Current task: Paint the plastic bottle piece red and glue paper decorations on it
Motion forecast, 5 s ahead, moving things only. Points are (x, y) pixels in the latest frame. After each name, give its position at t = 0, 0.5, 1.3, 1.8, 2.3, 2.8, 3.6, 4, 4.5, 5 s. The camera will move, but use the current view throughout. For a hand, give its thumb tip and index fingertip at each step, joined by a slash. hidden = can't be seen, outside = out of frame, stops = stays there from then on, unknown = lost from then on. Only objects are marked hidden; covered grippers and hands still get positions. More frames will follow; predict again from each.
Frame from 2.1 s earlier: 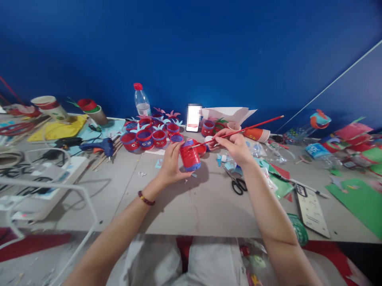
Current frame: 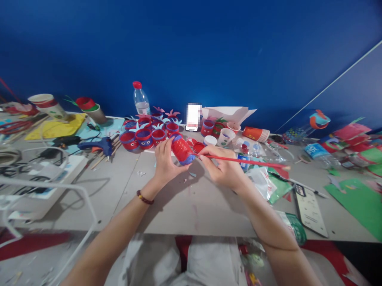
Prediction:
red painted plastic bottle piece: (183, 150) (182, 149) (180, 149) (182, 149) (183, 149) (184, 151) (186, 154) stops
long red paintbrush: (240, 161) (237, 162) (230, 176) (237, 157) (243, 144) (236, 145) (238, 143) (243, 140) (239, 140) (235, 141)
left hand: (190, 163)/(175, 138) (190, 161)/(173, 137) (189, 160)/(171, 136) (188, 161)/(172, 137) (188, 161)/(174, 137) (189, 163)/(177, 139) (191, 165)/(179, 140) (192, 166)/(176, 137) (192, 167)/(179, 138) (193, 169)/(183, 140)
right hand: (203, 156)/(200, 160) (204, 154)/(201, 157) (199, 158)/(196, 162) (198, 159)/(195, 163) (209, 144)/(207, 148) (200, 151)/(198, 156) (205, 146)/(202, 151) (206, 146)/(205, 148) (205, 144)/(203, 148) (199, 147)/(198, 149)

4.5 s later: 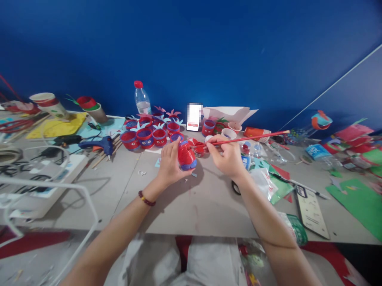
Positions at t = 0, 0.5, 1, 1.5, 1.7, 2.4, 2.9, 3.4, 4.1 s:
long red paintbrush: (241, 140) (236, 142) (244, 137) (233, 142) (235, 138) (268, 129) (267, 128) (257, 133) (267, 128)
right hand: (207, 144)/(205, 148) (201, 147)/(200, 149) (210, 141)/(208, 145) (200, 148)/(199, 152) (203, 146)/(202, 149) (225, 133)/(224, 136) (230, 132)/(229, 133) (221, 141)/(219, 143) (225, 136)/(225, 139)

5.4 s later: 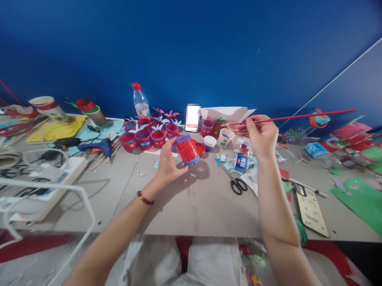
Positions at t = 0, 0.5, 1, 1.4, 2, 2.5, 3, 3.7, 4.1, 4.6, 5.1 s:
red painted plastic bottle piece: (188, 149) (189, 151) (191, 152) (193, 154) (196, 158) (200, 132) (188, 127) (185, 129) stops
long red paintbrush: (286, 118) (249, 128) (237, 137) stops
left hand: (186, 163)/(176, 139) (188, 165)/(178, 140) (189, 166)/(180, 141) (190, 166)/(186, 143) (189, 167)/(193, 151) (173, 150)/(174, 146) (172, 150)/(170, 163) (174, 152)/(172, 163) (172, 151)/(172, 143) (168, 149)/(166, 141) (167, 149)/(164, 141)
right hand: (243, 118)/(244, 122) (242, 125)/(247, 125) (239, 128)/(241, 120) (205, 141)/(203, 139) (202, 152)/(200, 156) (210, 126)/(208, 127) (192, 123)/(189, 125) (188, 125)/(185, 127) (218, 109)/(224, 92) (182, 140)/(179, 139) (179, 146)/(175, 144)

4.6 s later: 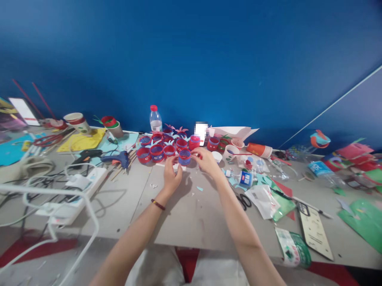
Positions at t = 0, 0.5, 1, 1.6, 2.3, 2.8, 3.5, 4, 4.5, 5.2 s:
blue plastic bottle piece with red rim: (184, 157) (184, 159) (192, 163) (190, 167) (198, 174) (211, 189) stops
blue hot glue gun: (119, 158) (119, 158) (119, 158) (119, 158) (119, 158) (119, 158) (122, 159) (133, 162) (148, 167) (142, 204)
left hand: (180, 164)/(179, 157) (179, 164)/(176, 156) (185, 167)/(179, 157) (188, 166)/(186, 160) (170, 156)/(170, 153) (124, 156)/(124, 151) (122, 156)/(119, 153) unknown
right hand: (192, 156)/(189, 154) (188, 161)/(185, 159) (194, 162)/(194, 161) (192, 172)/(191, 156) (201, 182)/(197, 161) (215, 198)/(208, 186) (213, 197)/(214, 184) (214, 197)/(214, 184) (215, 198)/(216, 184) (215, 197)/(218, 183)

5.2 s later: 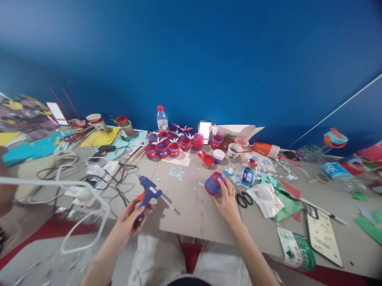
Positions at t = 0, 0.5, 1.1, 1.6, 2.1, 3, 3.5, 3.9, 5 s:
blue plastic bottle piece with red rim: (214, 184) (214, 184) (214, 183) (214, 183) (214, 183) (208, 179) stops
blue hot glue gun: (147, 193) (155, 177) (154, 179) (151, 181) (153, 178) (151, 175) stops
clear bottle top with blue label: (249, 175) (249, 175) (249, 175) (249, 175) (249, 175) (249, 175) (266, 170) (262, 169) (252, 165)
left hand: (147, 205)/(148, 200) (148, 183)/(148, 180) (142, 199)/(138, 189) (136, 207)/(129, 206) (144, 192)/(141, 189) (146, 187)/(131, 176) stops
right hand: (215, 193)/(218, 179) (216, 193)/(215, 180) (215, 193)/(216, 179) (215, 192)/(217, 178) (215, 193)/(217, 179) (220, 188)/(217, 173) (259, 171)/(263, 164) unknown

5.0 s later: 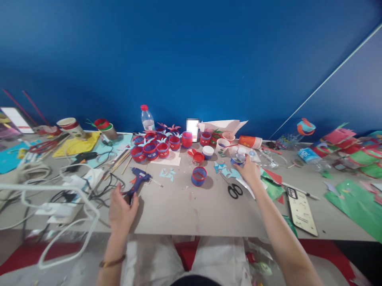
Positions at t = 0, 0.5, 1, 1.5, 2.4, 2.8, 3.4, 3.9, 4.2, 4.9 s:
light blue paper piece: (235, 173) (235, 173) (234, 170) (235, 168) (189, 194) (190, 193) (188, 194) (187, 195) (187, 196) (184, 192)
left hand: (136, 192)/(119, 182) (136, 192)/(118, 183) (136, 193)/(119, 183) (136, 193)/(119, 183) (192, 201)/(192, 200) (192, 199)/(192, 198) (191, 199)/(190, 201) (191, 199)/(189, 202) (191, 198)/(189, 204) (188, 197)/(187, 200)
right hand: (235, 163)/(244, 155) (244, 168)/(247, 166) (237, 174)/(235, 169) (242, 175)/(241, 168) (198, 206)/(196, 190) (195, 198)/(197, 186) (192, 200)/(194, 190) stops

